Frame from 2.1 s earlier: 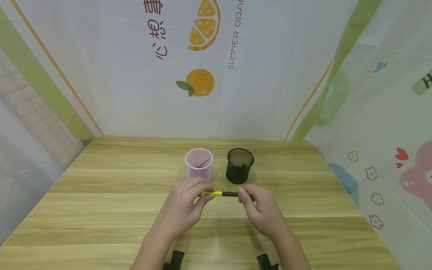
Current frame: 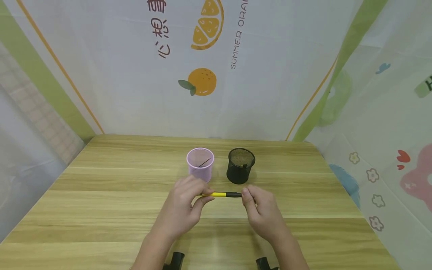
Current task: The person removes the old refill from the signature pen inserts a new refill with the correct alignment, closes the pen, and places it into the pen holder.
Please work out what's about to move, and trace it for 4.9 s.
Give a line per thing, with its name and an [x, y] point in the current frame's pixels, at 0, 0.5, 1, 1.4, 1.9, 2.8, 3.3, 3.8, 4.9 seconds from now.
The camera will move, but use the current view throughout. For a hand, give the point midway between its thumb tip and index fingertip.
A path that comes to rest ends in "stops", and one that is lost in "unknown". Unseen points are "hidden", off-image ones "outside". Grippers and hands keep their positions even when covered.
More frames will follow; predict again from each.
yellow and black pen: [223, 194] [224, 191] [223, 194] [223, 200] [224, 202] [247, 156] [237, 164] hidden [241, 167]
black pen grip section: [244, 166] [244, 166] [244, 166] [244, 166] [244, 166] [244, 166] hidden hidden [261, 158]
left hand: [210, 197] [206, 195] [206, 196] [208, 202] [205, 204] [197, 203] [197, 203] [197, 204] [205, 198]
right hand: [241, 200] [241, 193] [234, 195] [228, 203] [234, 204] [247, 155] [234, 165] [235, 168] [254, 159]

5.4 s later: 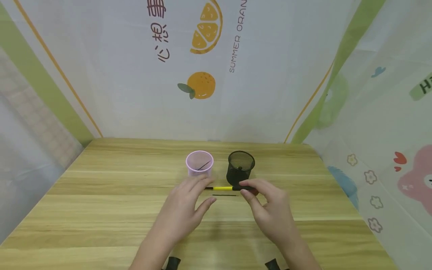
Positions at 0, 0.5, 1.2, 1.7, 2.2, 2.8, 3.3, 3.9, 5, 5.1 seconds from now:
yellow pen barrel: [219, 188] [216, 197] [218, 199] [220, 200] [218, 203] [215, 196] [222, 198] [220, 202] [222, 205] [222, 205]
black pen grip section: [241, 187] [237, 197] [238, 204] [239, 203] [237, 205] [235, 199] [236, 201] [236, 203] stops
left hand: [212, 191] [211, 199] [212, 198] [214, 200] [211, 203] [208, 197] [218, 201] [213, 203] [217, 205] [216, 206]
right hand: [238, 189] [231, 198] [239, 206] [240, 205] [239, 208] [231, 200] [236, 203] [233, 206] stops

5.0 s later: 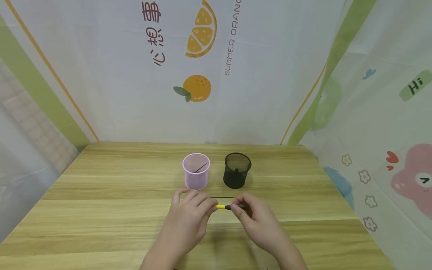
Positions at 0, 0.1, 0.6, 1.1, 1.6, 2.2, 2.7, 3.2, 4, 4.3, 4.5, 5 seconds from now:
yellow pen barrel: [219, 206] [219, 206] [217, 207] [217, 208] [218, 209] [217, 210] [214, 209] [210, 208] [204, 204] [201, 203] [196, 209] [189, 218]
black pen grip section: [232, 207] [232, 207] [232, 209] [230, 210] [229, 210] [230, 211] [237, 209] [242, 207] [246, 205] stops
left hand: [213, 207] [213, 207] [212, 208] [214, 209] [213, 210] [212, 212] [210, 211] [207, 210] [201, 210] [199, 208] [195, 211] [186, 224]
right hand: [227, 207] [227, 208] [224, 206] [226, 212] [226, 213] [227, 213] [230, 211] [234, 210] [239, 207] [240, 206] [241, 207] [239, 210]

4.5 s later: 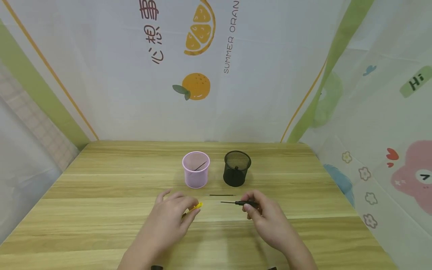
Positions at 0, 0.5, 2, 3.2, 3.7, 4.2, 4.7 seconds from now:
yellow pen barrel: [196, 207] [189, 217] [192, 223] hidden [197, 220] stops
black pen grip section: [246, 203] [246, 205] [245, 206] [235, 215] [234, 223] stops
thin black pen refill: [229, 202] [228, 205] [227, 206] [225, 212] [225, 218] stops
left hand: [195, 210] [185, 222] [189, 220] [211, 215] [210, 219] [209, 220] [206, 216]
right hand: [240, 205] [239, 208] [238, 209] [231, 218] [225, 225] stops

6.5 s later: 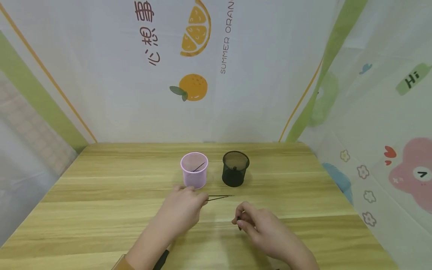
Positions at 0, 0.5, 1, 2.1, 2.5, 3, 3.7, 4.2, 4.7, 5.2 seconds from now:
black pen grip section: [240, 222] [239, 223] [238, 224] [238, 224] [234, 227] [236, 225] [240, 218] [246, 211] [244, 211] [237, 219]
thin black pen refill: [198, 167] [198, 167] [198, 167] [198, 167] hidden hidden hidden [218, 203] [227, 211] [222, 219]
left hand: [200, 205] [204, 202] [207, 203] [194, 162] [196, 165] [201, 163] [205, 150] [219, 205] [224, 214] [224, 221]
right hand: [233, 224] [232, 224] [231, 225] [231, 226] [228, 229] [230, 228] [233, 222] [233, 214] [230, 215] [222, 223]

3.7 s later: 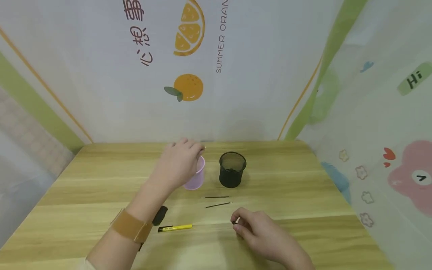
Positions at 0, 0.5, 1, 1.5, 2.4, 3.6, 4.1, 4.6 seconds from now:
black pen grip section: [236, 223] [241, 216] [239, 216] [232, 225] [234, 230] [228, 228] [224, 230] [225, 226]
thin black pen refill: hidden [212, 209] [222, 216] [217, 224] [218, 226] [218, 226] [218, 229] [217, 226]
left hand: [200, 153] [214, 210] [219, 219] [220, 225] [208, 227] [209, 230] [212, 233] [213, 230]
right hand: [228, 227] [228, 219] [225, 220] [217, 228] [222, 232] [219, 231] [219, 234] [219, 230]

